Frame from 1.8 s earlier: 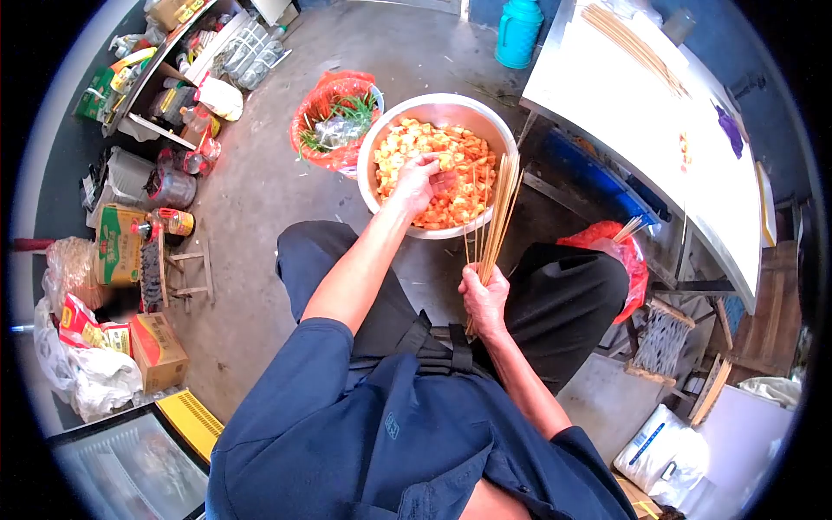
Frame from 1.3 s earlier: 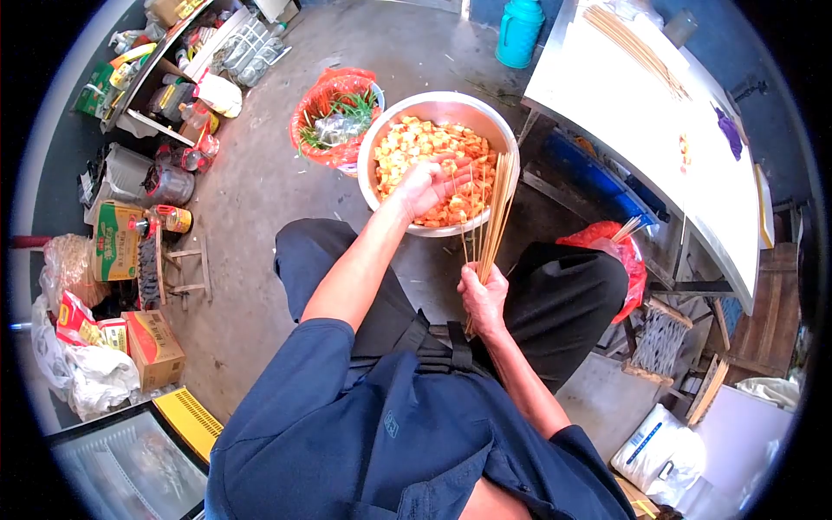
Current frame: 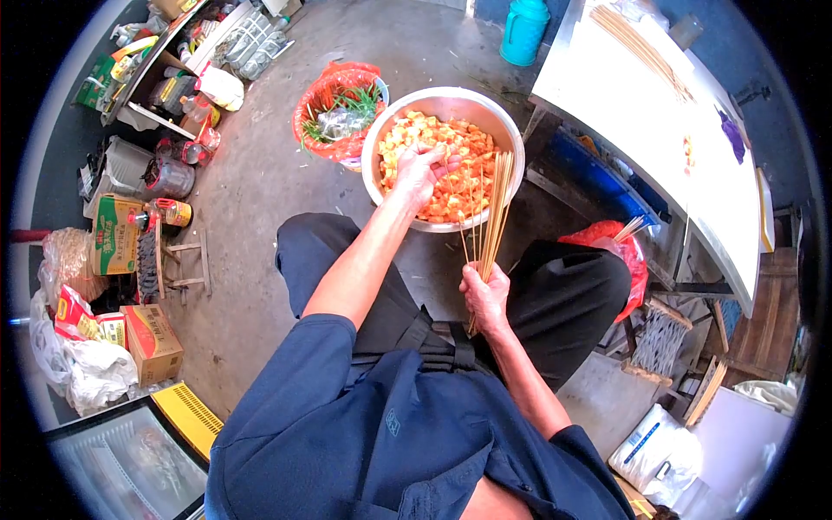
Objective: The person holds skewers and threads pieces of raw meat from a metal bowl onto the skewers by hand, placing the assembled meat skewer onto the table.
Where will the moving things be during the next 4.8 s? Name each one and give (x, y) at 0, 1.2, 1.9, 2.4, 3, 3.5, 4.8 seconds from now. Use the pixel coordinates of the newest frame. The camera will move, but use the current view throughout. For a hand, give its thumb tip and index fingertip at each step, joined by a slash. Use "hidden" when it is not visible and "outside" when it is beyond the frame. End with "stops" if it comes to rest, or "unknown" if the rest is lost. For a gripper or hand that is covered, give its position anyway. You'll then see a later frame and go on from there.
bundle of bamboo skewers: (494, 229) (502, 237) (500, 234) (504, 231) (510, 227) (497, 229) (511, 233)
bamboo skewer for meat: (462, 234) (471, 238) (472, 237) (473, 237) (479, 226) (466, 225) (482, 227)
piece of raw meat: (441, 157) (464, 196) (472, 185) (478, 189) (477, 196) (464, 210) (481, 212)
left hand: (440, 148)/(439, 145) (469, 187)/(459, 187) (478, 190)/(474, 180) (484, 199)/(489, 194) (483, 194)/(478, 173) (462, 170)/(465, 169) (440, 181)/(438, 175)

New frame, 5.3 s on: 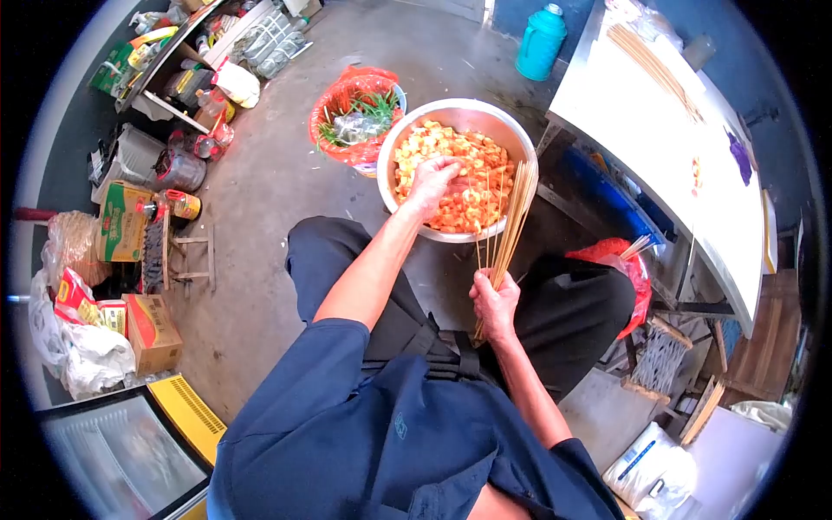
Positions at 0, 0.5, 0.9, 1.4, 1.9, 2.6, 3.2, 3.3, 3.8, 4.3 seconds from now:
bundle of bamboo skewers: (510, 238) (502, 239) (502, 240) (501, 244) (509, 237) (525, 241) (502, 261) (499, 265) (512, 230) (507, 237)
bamboo skewer for meat: (476, 238) (470, 238) (469, 239) (467, 242) (477, 237) (484, 189) (692, 171) stops
piece of raw meat: (473, 225) (468, 228) (468, 230) (466, 234) (476, 227) (500, 164) hidden hidden hidden hidden
left hand: (458, 171)/(463, 164) (454, 160)/(454, 156) (451, 156)/(453, 152) (457, 166)/(453, 166) (472, 177)/(465, 176) (505, 121)/(501, 112) (710, 148)/(706, 146) (711, 150)/(706, 144) (527, 92)/(527, 90) (429, 216)/(425, 206)
right hand: (479, 273)/(478, 276) (474, 274)/(474, 278) (475, 276)/(473, 278) (472, 280)/(472, 284) (481, 267)/(480, 269) (498, 267)/(493, 275) (489, 275)/(482, 287) stops

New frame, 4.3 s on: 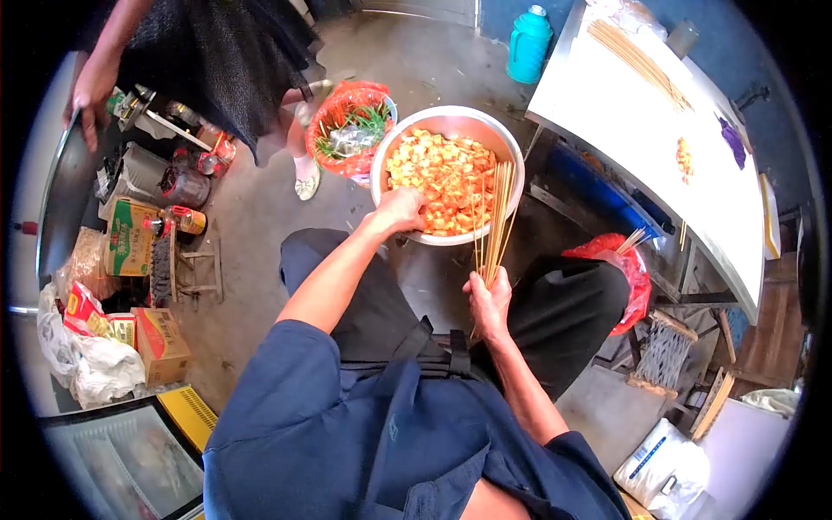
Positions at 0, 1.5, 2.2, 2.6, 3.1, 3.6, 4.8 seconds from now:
left hand: (420, 221)/(416, 211) (418, 224)/(419, 214) (422, 206)/(426, 200) (424, 181)/(427, 175) (457, 204)/(455, 200) (451, 181)/(456, 173) (447, 170)/(451, 169)

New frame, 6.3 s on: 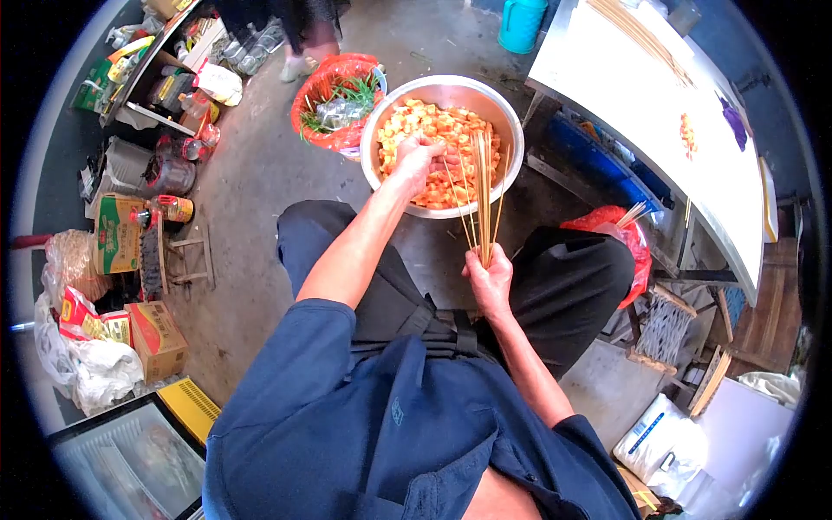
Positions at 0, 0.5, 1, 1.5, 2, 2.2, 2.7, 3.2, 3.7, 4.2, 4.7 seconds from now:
bundle of bamboo skewers: (484, 211) (489, 213) (504, 216) (515, 194) (507, 206) (501, 207) (487, 209) (486, 209) (488, 210) (489, 214) (491, 220)
bamboo skewer for meat: (459, 208) (461, 210) (469, 218) (484, 174) (475, 194) (468, 196) (453, 200) (452, 200) (453, 199) (455, 205) (458, 214)
piece of raw meat: (435, 147) (443, 152) (464, 185) (486, 203) (474, 214) (469, 216) (456, 222) (456, 224) (457, 223) (460, 230) (460, 237)
left hand: (442, 145)/(434, 143) (449, 150)/(438, 151) (468, 176)/(455, 174) (488, 188)/(479, 187) (425, 158)/(425, 151) (428, 162)/(428, 155) (432, 138)/(435, 134) (435, 141)/(445, 139) (439, 140)/(437, 135) (446, 152)/(443, 147) (452, 162)/(443, 160)
right hand: (469, 252)/(473, 258) (471, 254)/(474, 259) (472, 248)/(473, 252) (483, 217)/(484, 219) (476, 239)/(479, 242) unknown

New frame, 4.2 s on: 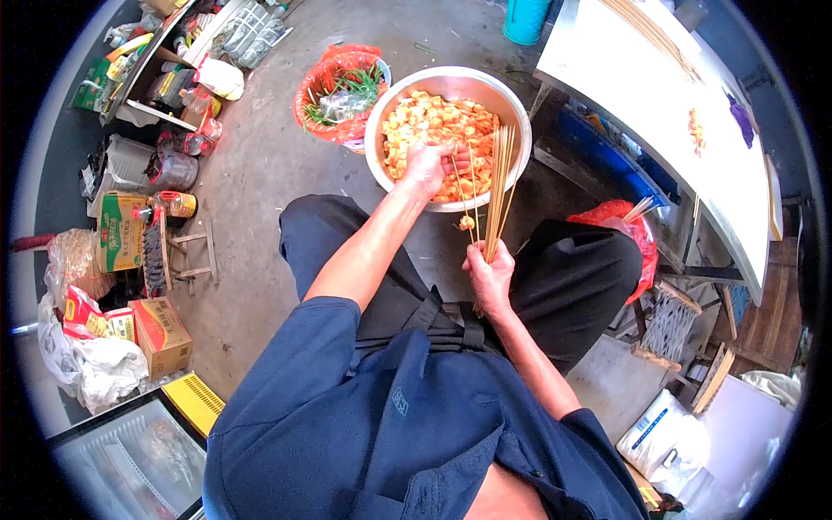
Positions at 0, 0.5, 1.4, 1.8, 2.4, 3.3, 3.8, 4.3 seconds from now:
bundle of bamboo skewers: (497, 208) (499, 214) (483, 198) (485, 201) (496, 197) (493, 201) (495, 200) (493, 208)
left hand: (453, 144)/(449, 140) (458, 154)/(449, 153) (440, 141)/(433, 140) (436, 135)/(427, 134) (440, 142)/(438, 136) (433, 131)/(430, 130) (441, 132)/(438, 130) (450, 145)/(445, 143)

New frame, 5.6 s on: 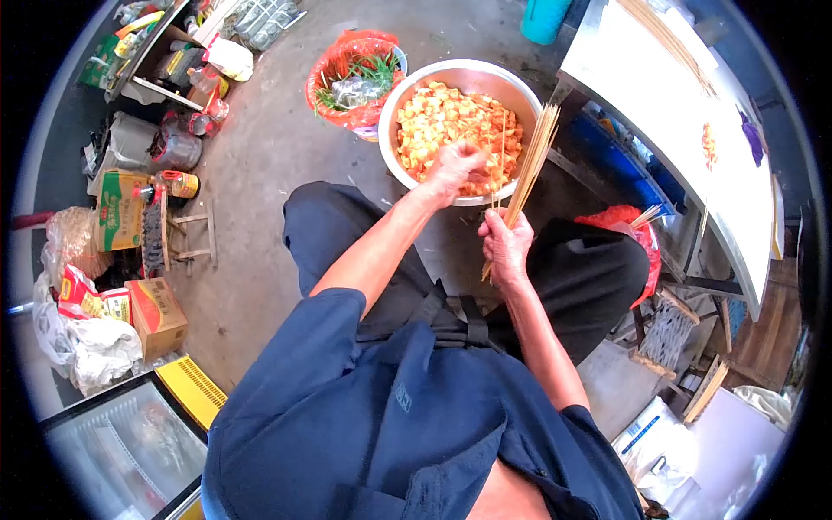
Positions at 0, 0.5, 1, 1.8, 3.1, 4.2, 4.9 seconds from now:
bundle of bamboo skewers: (523, 186) (519, 196) (516, 198) (505, 195) (503, 197) (523, 190) (527, 174)
bamboo skewer for meat: (491, 186) (484, 182) (482, 183) (468, 181) (468, 189) (490, 178) (497, 177)
piece of raw meat: (491, 195) (483, 203) (482, 205) (472, 209) (473, 212) (490, 193) hidden
left hand: (484, 153)/(478, 155) (423, 154)/(418, 150) (446, 137)/(451, 127) (457, 131)/(457, 121) (456, 133)/(448, 131) (482, 149)/(476, 143) (498, 168)/(499, 161)
right hand: (490, 210)/(492, 215) (485, 226)/(486, 230) (484, 230)/(485, 234) (475, 232)/(477, 235) (475, 238)/(477, 242) (490, 215)/(491, 219) (493, 199)/(496, 201)

